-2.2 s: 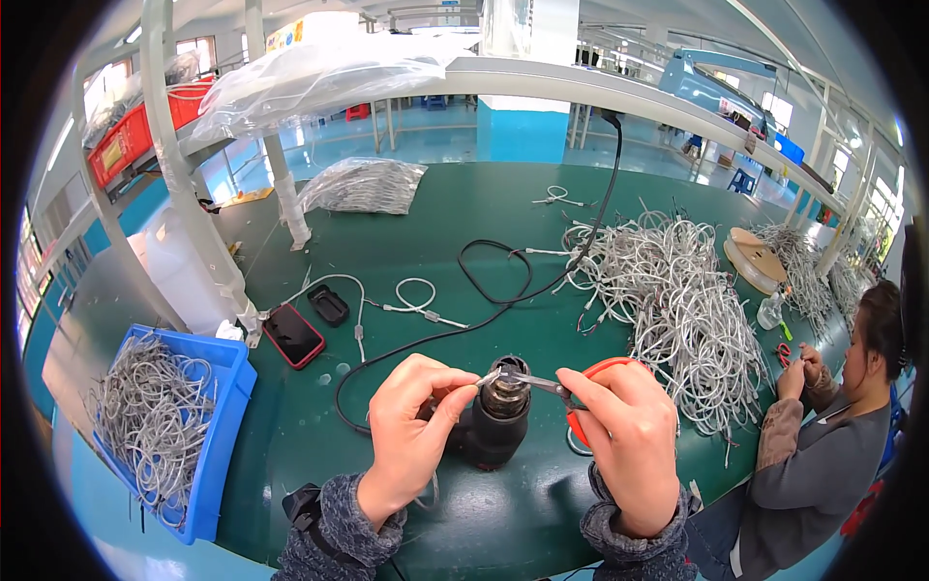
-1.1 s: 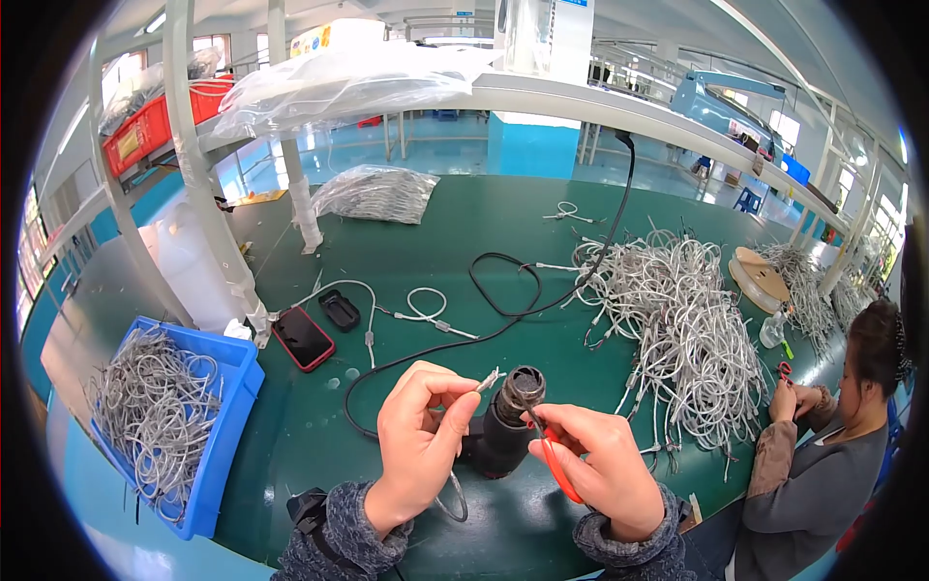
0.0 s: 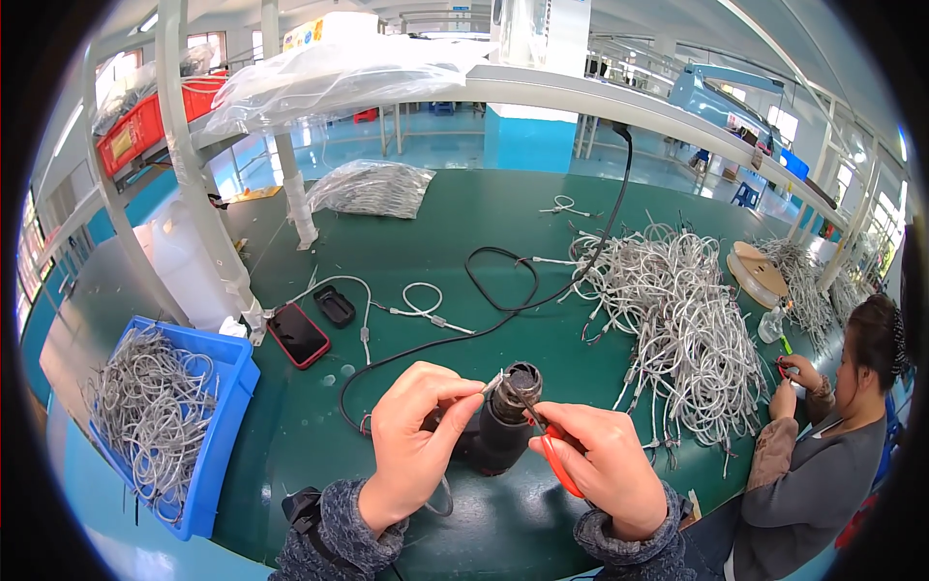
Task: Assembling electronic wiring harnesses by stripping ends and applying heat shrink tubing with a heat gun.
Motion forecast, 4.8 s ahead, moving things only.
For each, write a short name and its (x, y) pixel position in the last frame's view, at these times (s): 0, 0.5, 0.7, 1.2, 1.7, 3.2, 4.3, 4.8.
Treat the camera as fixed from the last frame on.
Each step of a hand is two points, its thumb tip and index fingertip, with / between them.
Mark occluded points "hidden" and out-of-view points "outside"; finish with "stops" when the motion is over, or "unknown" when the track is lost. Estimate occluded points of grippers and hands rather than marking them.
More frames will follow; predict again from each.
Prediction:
red-handled scissors: (552, 442) (554, 438) (556, 437) (597, 422) (582, 438) (560, 439) (589, 430) (588, 429)
right hand: (536, 443)/(534, 406) (552, 439)/(542, 408) (554, 438)/(544, 406) (594, 429)/(587, 399) (578, 435)/(570, 406) (560, 439)/(547, 412) (586, 435)/(581, 405) (577, 436)/(577, 405)

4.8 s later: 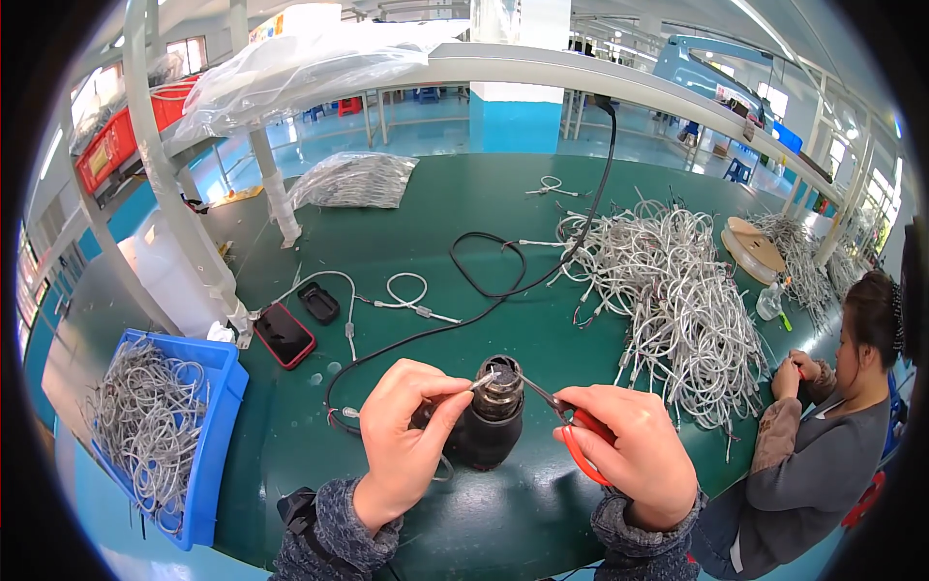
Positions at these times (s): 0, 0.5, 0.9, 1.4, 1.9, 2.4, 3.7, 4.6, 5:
red-handled scissors: (576, 424) (556, 425) (546, 428) (544, 428) (585, 412) (586, 411) (547, 430) (593, 404) (590, 404)
grey cable with clear fittings: (440, 452) (432, 464) (431, 467) (432, 470) (450, 449) (447, 465) (436, 467) (425, 420) (420, 419)
right hand: (565, 432)/(564, 398) (556, 430)/(536, 393) (539, 433)/(524, 390) (539, 436)/(521, 396) (569, 413)/(559, 369) (571, 413)/(559, 374) (544, 430)/(529, 393) (583, 413)/(577, 371) (580, 414)/(575, 374)

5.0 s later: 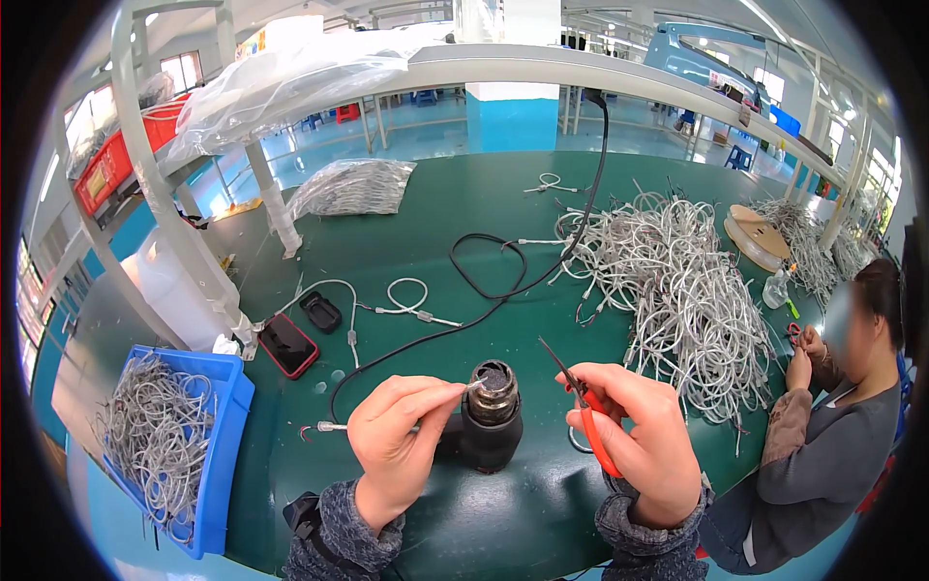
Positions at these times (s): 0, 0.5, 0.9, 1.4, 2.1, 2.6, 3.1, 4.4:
red-handled scissors: (588, 407) (582, 409) (579, 411) (576, 414) (531, 439) (523, 445) (523, 445) (534, 439)
grey cable with clear fittings: (417, 426) (404, 435) (410, 435) (434, 453) (416, 451) (414, 461) (423, 473) (402, 450)
left hand: (454, 397)/(456, 386) (450, 404)/(447, 400) (457, 399)/(450, 407) (444, 395)/(442, 393) (435, 393)/(440, 375) (440, 417)/(439, 414) (444, 417)/(444, 414) (446, 414)/(436, 414)
right hand: (579, 416)/(572, 377) (574, 416)/(565, 378) (572, 418)/(562, 381) (570, 426)/(558, 389) (533, 440)/(523, 403) (525, 439)/(518, 407) (523, 443)/(514, 409) (531, 444)/(522, 411)

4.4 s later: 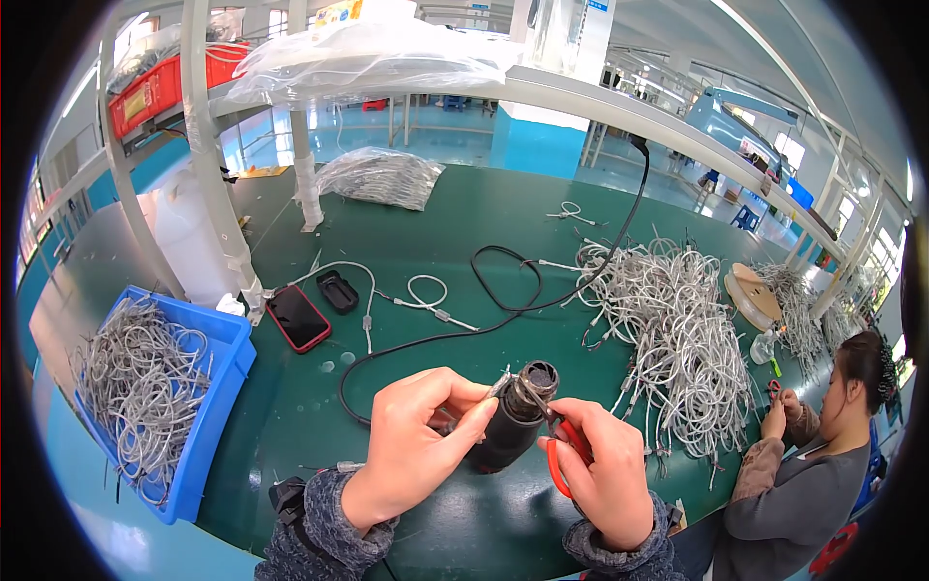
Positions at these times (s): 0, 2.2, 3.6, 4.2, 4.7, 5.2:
red-handled scissors: (560, 437) (599, 419) (602, 414) (601, 416) (604, 415) (644, 464)
grey cable with clear fittings: (438, 436) (450, 432) hidden (435, 463) (442, 470) (418, 501)
left hand: (487, 405)/(478, 405) (497, 394)/(494, 388) unknown
right hand: (555, 442)/(555, 411) (593, 429)/(592, 396) (588, 424)/(595, 395) (595, 424)/(595, 397) (599, 424)/(597, 396) (627, 462)/(627, 430)

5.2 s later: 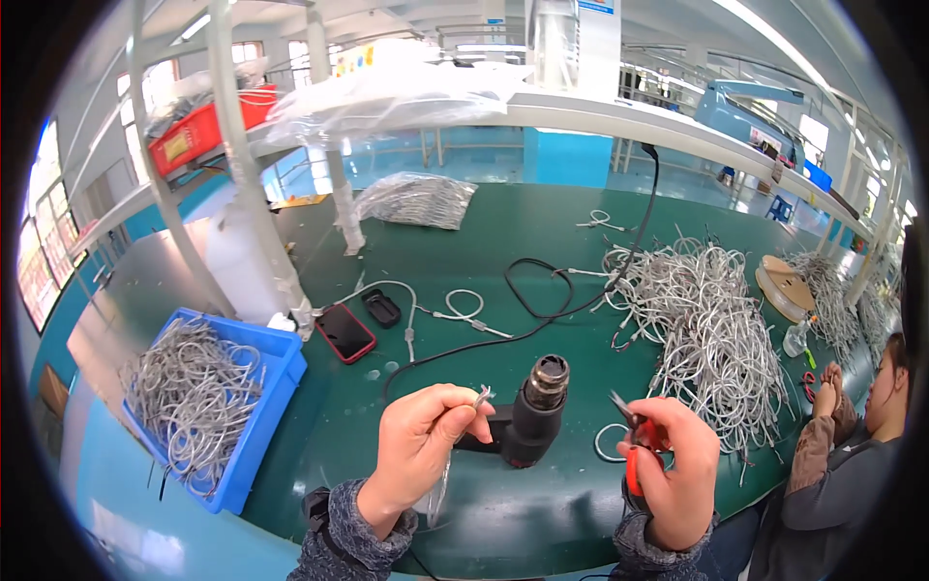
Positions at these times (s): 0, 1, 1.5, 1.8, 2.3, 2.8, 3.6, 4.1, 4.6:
red-handled scissors: (639, 440) (610, 498) (609, 499) (606, 500) (605, 500) (613, 500) stops
grey cable with clear fittings: (443, 472) (354, 580) outside (318, 570) (246, 451) stops
grey cable with clear fittings: hidden hidden hidden hidden hidden hidden (714, 499) outside (454, 565)
left hand: (473, 402)/(480, 409) (338, 516)/(360, 524) (357, 536)/(369, 534) (295, 508)/(302, 488) (219, 381)/(211, 376) (391, 542)/(397, 531) (436, 561)/(439, 544) (474, 570)/(488, 553) (418, 549)/(421, 538)
right hand: (634, 445)/(630, 412) (625, 481)/(625, 468) (630, 480)/(629, 469) (629, 481)/(627, 471) (621, 484)/(617, 475) (621, 474)/(624, 457) (696, 480)/(666, 498) outside (523, 576)/(511, 552)

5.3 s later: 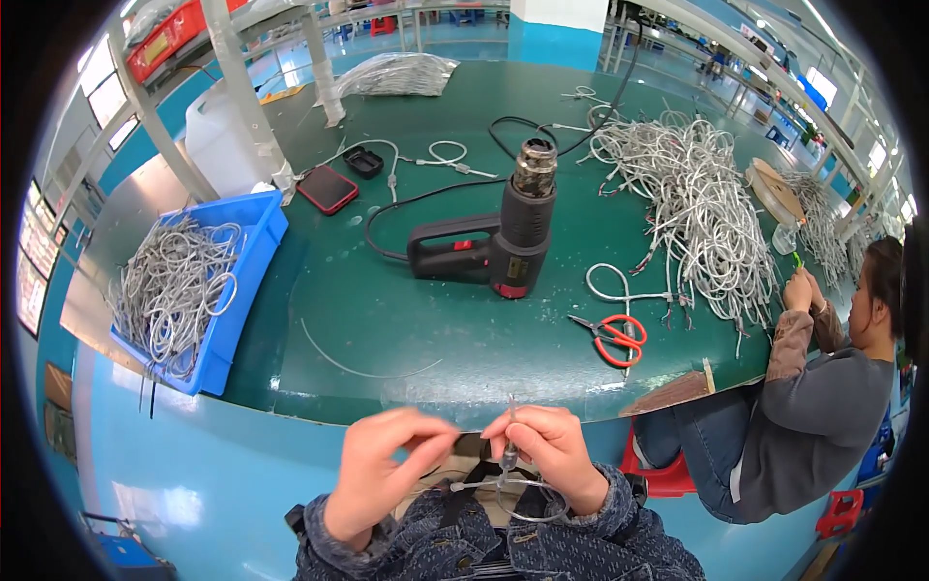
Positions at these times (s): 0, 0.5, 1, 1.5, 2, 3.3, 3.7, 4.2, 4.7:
grey cable with clear fittings: (520, 485) (511, 495) (520, 483) (523, 488) (524, 492) (498, 447) (497, 476) (516, 492) (505, 509)
left hand: (440, 440)/(452, 429) (481, 416)/(491, 403) (480, 418)/(487, 404) (473, 419)/(484, 409) (478, 411)/(483, 404) (488, 421)/(486, 423) (489, 419)/(486, 412) (495, 438)/(485, 429) (505, 458)/(494, 446)
right hand: (507, 425)/(486, 431) (498, 436)/(474, 443) (498, 433)/(490, 428) (495, 433)/(503, 433) (497, 427)/(483, 438) (493, 430)/(496, 426) (501, 420)/(492, 425) (500, 439)/(493, 448) (513, 447)/(499, 458)

